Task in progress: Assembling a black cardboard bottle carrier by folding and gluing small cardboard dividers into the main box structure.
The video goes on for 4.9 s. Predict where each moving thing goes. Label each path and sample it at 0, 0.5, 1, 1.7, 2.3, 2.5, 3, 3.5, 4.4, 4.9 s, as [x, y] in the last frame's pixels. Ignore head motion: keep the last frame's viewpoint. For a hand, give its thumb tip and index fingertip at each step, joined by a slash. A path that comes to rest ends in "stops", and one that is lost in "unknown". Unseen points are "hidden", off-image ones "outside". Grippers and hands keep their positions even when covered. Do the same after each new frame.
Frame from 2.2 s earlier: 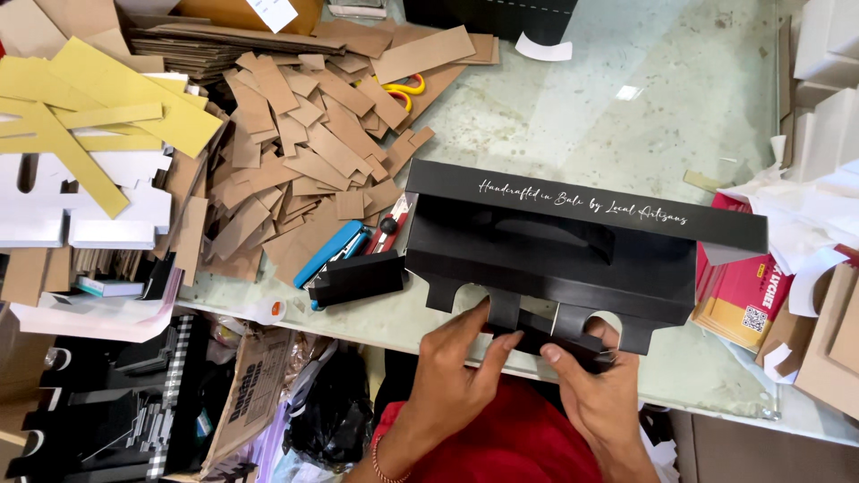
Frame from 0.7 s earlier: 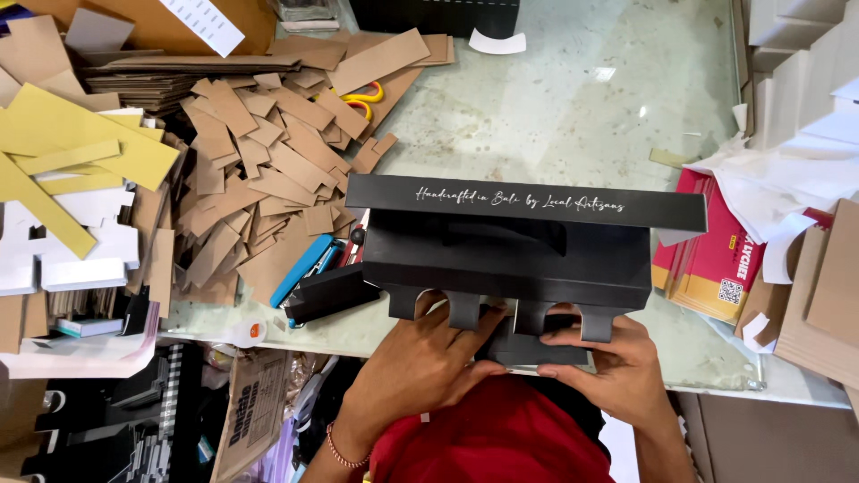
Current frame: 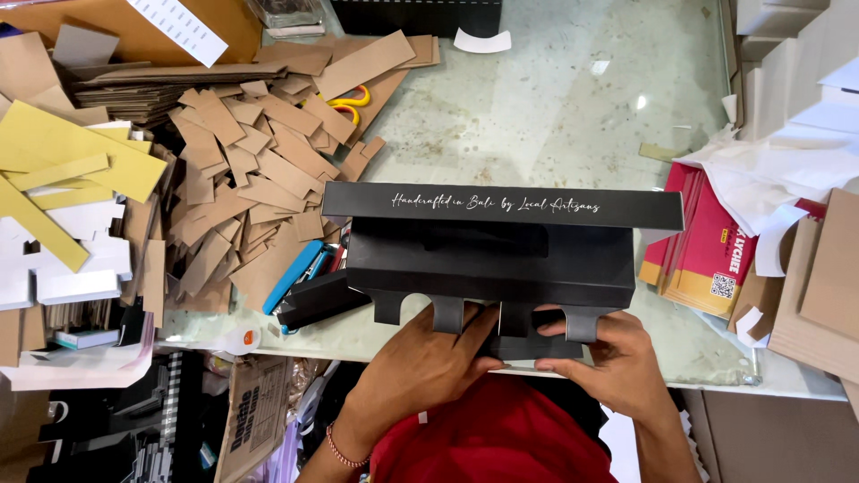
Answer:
black cardboard bottle carrier box: [493, 255] [494, 253] [495, 240] [491, 248] [490, 239] [490, 238] stops
small black folded cardboard divider: [532, 342] [527, 339] [532, 313] [540, 309] [543, 301] [544, 298] [545, 294] hidden hidden hidden
left hand: [499, 363]/[498, 306] [496, 358]/[497, 316] [513, 343]/[497, 301] [498, 320]/[490, 297] [495, 317]/[481, 292] [497, 313]/[482, 296] [498, 309]/[486, 293] [498, 304]/[493, 288] [497, 295]/[544, 271] [498, 299]/[545, 271]
right hand: [535, 364]/[543, 333] [530, 357]/[538, 332] [568, 336]/[596, 317] [585, 317]/[582, 317] [594, 299]/[585, 301] [602, 304]/[613, 290] [586, 305]/[606, 295] [588, 296]/[604, 278] [590, 308]/[597, 308] [601, 308]/[594, 300]

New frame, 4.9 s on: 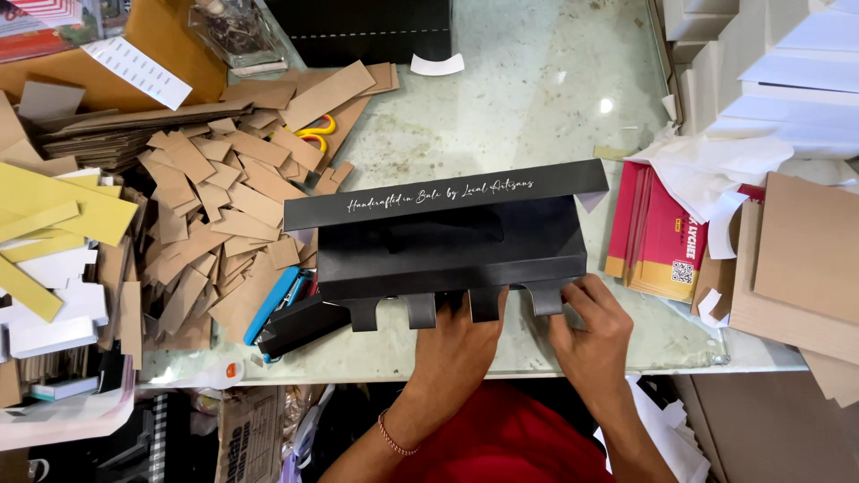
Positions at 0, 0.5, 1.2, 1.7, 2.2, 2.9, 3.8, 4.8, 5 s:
black cardboard bottle carrier box: [451, 243] [449, 239] [436, 233] [429, 233] [428, 230] [419, 218] [421, 200] [418, 216] [417, 219]
left hand: [467, 307]/[508, 276] [471, 297]/[512, 271] [474, 283]/[488, 288] [466, 277]/[478, 290] [465, 277]/[481, 284] [468, 275]/[480, 275] [410, 279]/[367, 273] [410, 286]/[429, 301] [406, 281]/[426, 295]
right hand: [565, 306]/[558, 299] [563, 299]/[558, 289] [546, 286]/[545, 275] [540, 278]/[541, 271] [539, 274]/[538, 274] [532, 263]/[533, 265] [528, 263]/[527, 225] [525, 263]/[522, 240] [525, 262]/[519, 242]

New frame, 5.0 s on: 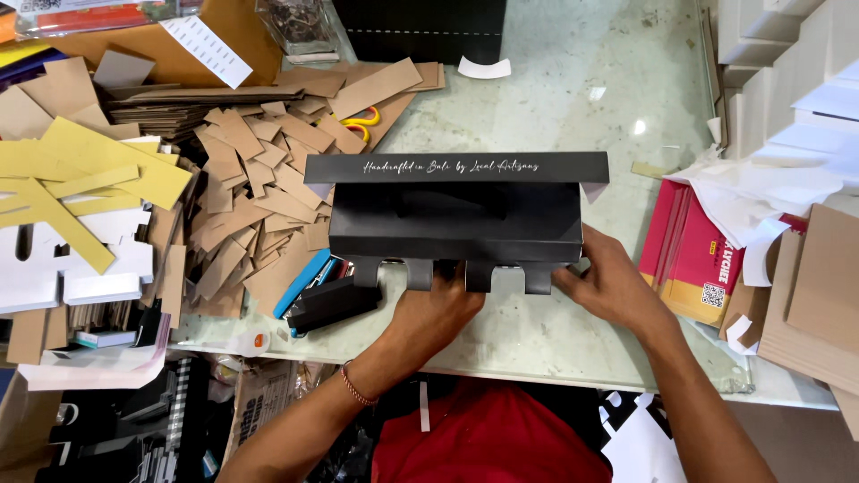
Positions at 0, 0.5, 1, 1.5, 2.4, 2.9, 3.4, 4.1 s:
left hand: [441, 274]/[458, 289] [444, 279]/[457, 289] [447, 275]/[461, 280] [454, 287]/[463, 284] [465, 292]/[477, 286] [492, 295]/[508, 265] [492, 304]/[503, 279] [495, 291]/[500, 260]
right hand: [556, 270]/[553, 249] [556, 276]/[555, 253] [552, 275]/[557, 253] [547, 272]/[551, 244] [546, 276]/[564, 261] [516, 302]/[507, 268] [510, 297]/[528, 297] [520, 297]/[519, 280]

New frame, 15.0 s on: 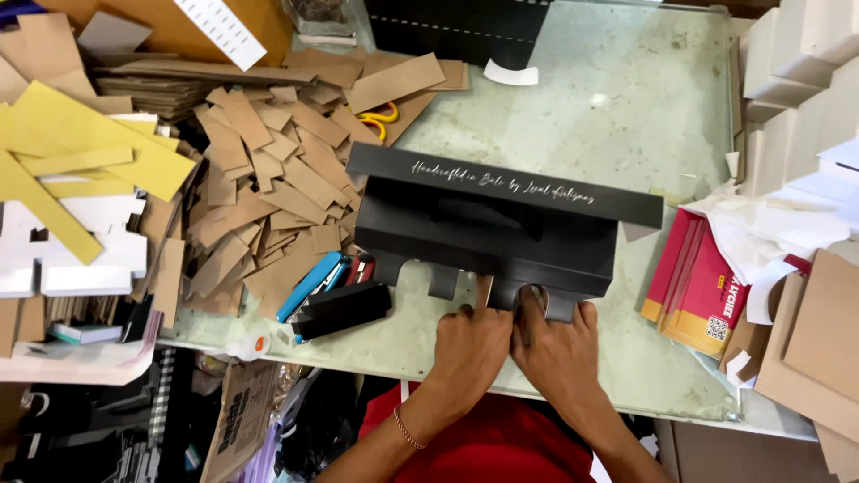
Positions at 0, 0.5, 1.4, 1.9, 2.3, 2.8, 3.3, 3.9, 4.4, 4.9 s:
black cardboard bottle carrier box: [489, 228] [499, 224] [495, 227] [518, 225] [522, 211] [532, 221] [519, 229] stops
small clear glue bottle with orange label: [251, 345] [251, 345] [251, 345] [251, 345] [308, 411] [253, 373] [417, 303] [432, 288] [442, 285] [381, 294]
left hand: [483, 321]/[493, 336] [453, 313]/[453, 293] [441, 310]/[447, 282] [448, 319]/[450, 280] [306, 382]/[301, 388] [249, 357]/[246, 349] [427, 304]/[418, 286] [440, 285]/[426, 294] [449, 292]/[431, 304] [393, 287]/[381, 277]
right hand: [521, 314]/[527, 289] [510, 306]/[491, 269] [530, 317]/[535, 319] [503, 303]/[506, 289] [521, 297]/[523, 283] [534, 293]/[536, 283] [546, 295]/[551, 310] [543, 294]/[550, 290] stops

